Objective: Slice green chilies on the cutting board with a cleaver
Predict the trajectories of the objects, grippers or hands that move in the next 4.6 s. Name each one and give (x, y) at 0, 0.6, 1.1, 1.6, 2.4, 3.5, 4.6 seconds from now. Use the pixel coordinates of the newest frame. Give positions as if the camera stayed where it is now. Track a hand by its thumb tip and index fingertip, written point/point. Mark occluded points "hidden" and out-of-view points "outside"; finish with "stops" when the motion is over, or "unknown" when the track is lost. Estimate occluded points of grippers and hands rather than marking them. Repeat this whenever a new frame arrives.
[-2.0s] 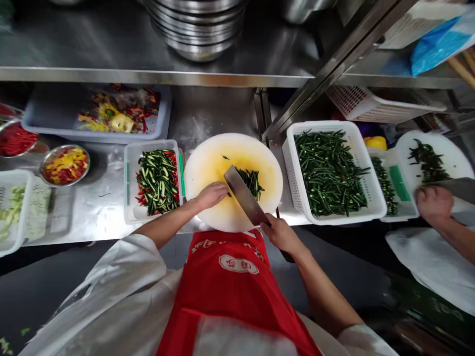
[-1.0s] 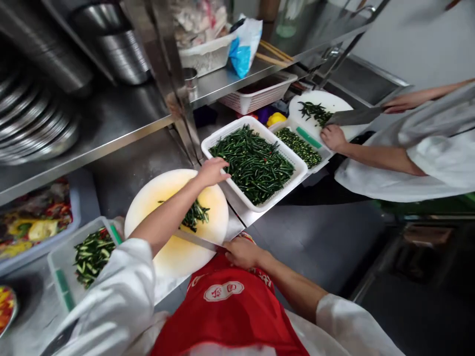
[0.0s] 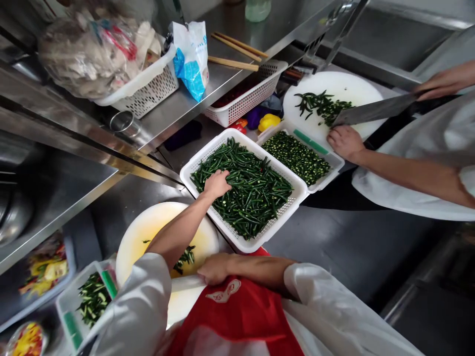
steel cleaver: (187, 283) (183, 265) (176, 254) (174, 266) hidden (187, 272) (189, 269)
handful of whole green chilies: (223, 184) (182, 191) (137, 263) (144, 263) (139, 269) stops
single green chili: hidden hidden hidden hidden (175, 278) (176, 289) hidden
left hand: (229, 186)/(229, 177) (186, 195)/(186, 185) (138, 270)/(138, 262) (148, 272)/(144, 249) (169, 282)/(173, 275) (166, 285)/(171, 281) (180, 283)/(182, 279)
right hand: (210, 285)/(209, 285) (208, 274)/(205, 271) (198, 271)/(198, 269) (190, 297)/(195, 295) unknown

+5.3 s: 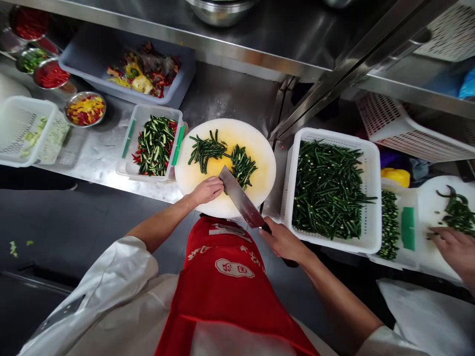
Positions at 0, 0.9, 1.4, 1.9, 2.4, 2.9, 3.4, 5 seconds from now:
steel cleaver: (242, 199) (241, 199) (241, 199) (235, 203) (234, 204) (242, 196) hidden (243, 193)
single green chili: hidden (226, 184) (223, 194) (219, 197) (219, 199) (220, 188) hidden hidden
left hand: (223, 190)/(224, 191) (221, 181)/(224, 180) (219, 192)/(222, 190) (218, 200)/(218, 195) (215, 195)/(217, 196) (215, 171)/(219, 170) (217, 182)/(221, 181) (218, 162)/(219, 163)

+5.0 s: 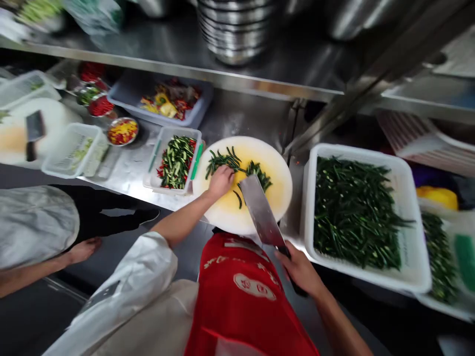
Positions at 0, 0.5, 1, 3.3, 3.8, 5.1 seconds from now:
left hand: (235, 179)/(237, 180) (236, 176)/(238, 173) (237, 214)/(238, 215) (239, 218)/(239, 216) (239, 212)/(239, 210) (236, 204)/(238, 204)

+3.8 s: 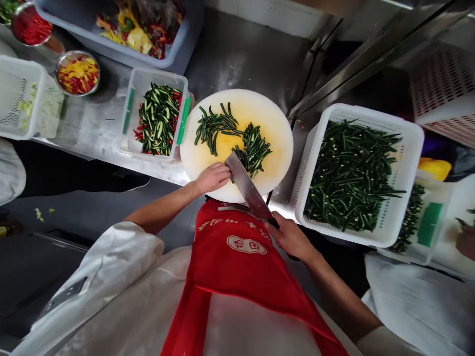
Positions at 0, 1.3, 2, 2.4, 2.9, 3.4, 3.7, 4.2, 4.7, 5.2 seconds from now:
single green chili: hidden hidden hidden (215, 138) (226, 179) (228, 177) (227, 173) (225, 167) hidden hidden
single green chili: hidden hidden hidden hidden hidden hidden hidden (216, 148) (229, 174) (228, 178)
left hand: (231, 180)/(231, 179) (228, 172)/(230, 172) (226, 177)/(228, 176) (211, 154)/(218, 153) (225, 181)/(227, 179) (227, 182)/(230, 181) (227, 182)/(229, 181) (215, 152)/(221, 151) (229, 175)/(228, 173) (228, 181)/(227, 180)
right hand: (268, 224)/(265, 224) (262, 217)/(259, 215) (260, 215)/(257, 213) (264, 221)/(260, 219) (264, 222)/(263, 223) (267, 224)/(265, 225) (262, 220)/(259, 218) (260, 224)/(261, 226) (260, 217)/(259, 216) (261, 222)/(258, 220)

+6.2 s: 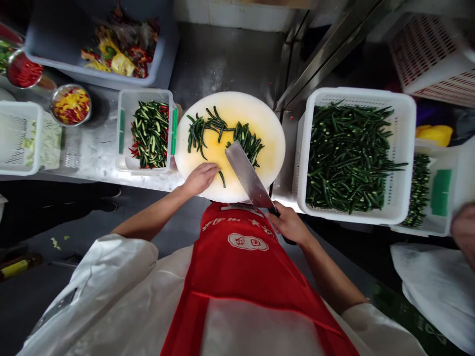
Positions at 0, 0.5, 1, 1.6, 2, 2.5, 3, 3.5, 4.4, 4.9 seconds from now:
steel cleaver: (249, 177) (241, 185) (240, 188) (239, 168) (233, 186) (241, 174) (239, 177) (240, 177) (246, 174) (245, 175)
single green chili: hidden (222, 182) (222, 182) (216, 174) hidden hidden hidden hidden hidden hidden
single green chili: hidden hidden hidden hidden (191, 127) (220, 176) (223, 172) (224, 173) hidden hidden
left hand: (213, 175)/(219, 171) (217, 178)/(218, 178) (218, 179)/(219, 180) (209, 157)/(211, 156) (191, 131)/(192, 127) (223, 176)/(225, 176) (223, 178)/(224, 176) (224, 177)/(224, 174) (211, 132)/(210, 131) (223, 176)/(226, 175)
right hand: (266, 212)/(265, 212) (262, 219)/(259, 218) (265, 220)/(268, 224) (252, 204)/(252, 203) (257, 214)/(257, 217) (259, 207)/(261, 210) stops

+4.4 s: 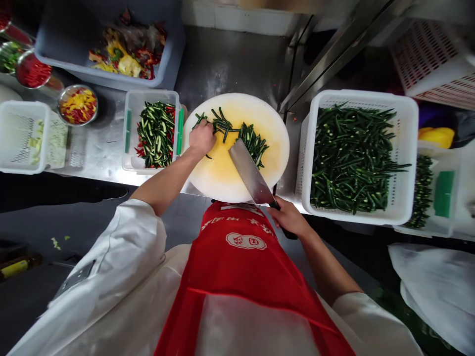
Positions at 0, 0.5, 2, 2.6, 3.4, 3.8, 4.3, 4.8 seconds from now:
steel cleaver: (251, 174) (250, 175) (241, 181) (242, 172) (241, 178) (238, 179) (244, 177) (243, 184)
single green chili: hidden (230, 175) (229, 179) (224, 166) hidden hidden hidden hidden
single green chili: (208, 156) (208, 156) (208, 156) (205, 155) (225, 175) hidden hidden hidden
single green chili: hidden hidden hidden hidden hidden (203, 136) (228, 178) (227, 180)
left hand: (216, 133)/(215, 131) (228, 176)/(231, 175) (225, 172)/(225, 175) (203, 153)/(210, 152) (222, 173)/(224, 174) (205, 143)/(206, 145) (224, 178)/(227, 179) (224, 180)/(226, 181)
right hand: (267, 208)/(269, 210) (267, 209)/(268, 211) (262, 217)/(260, 217) (262, 208)/(265, 210) (260, 208)/(261, 210) (260, 209)/(260, 211) (266, 210)/(268, 214) (271, 215)/(272, 218)

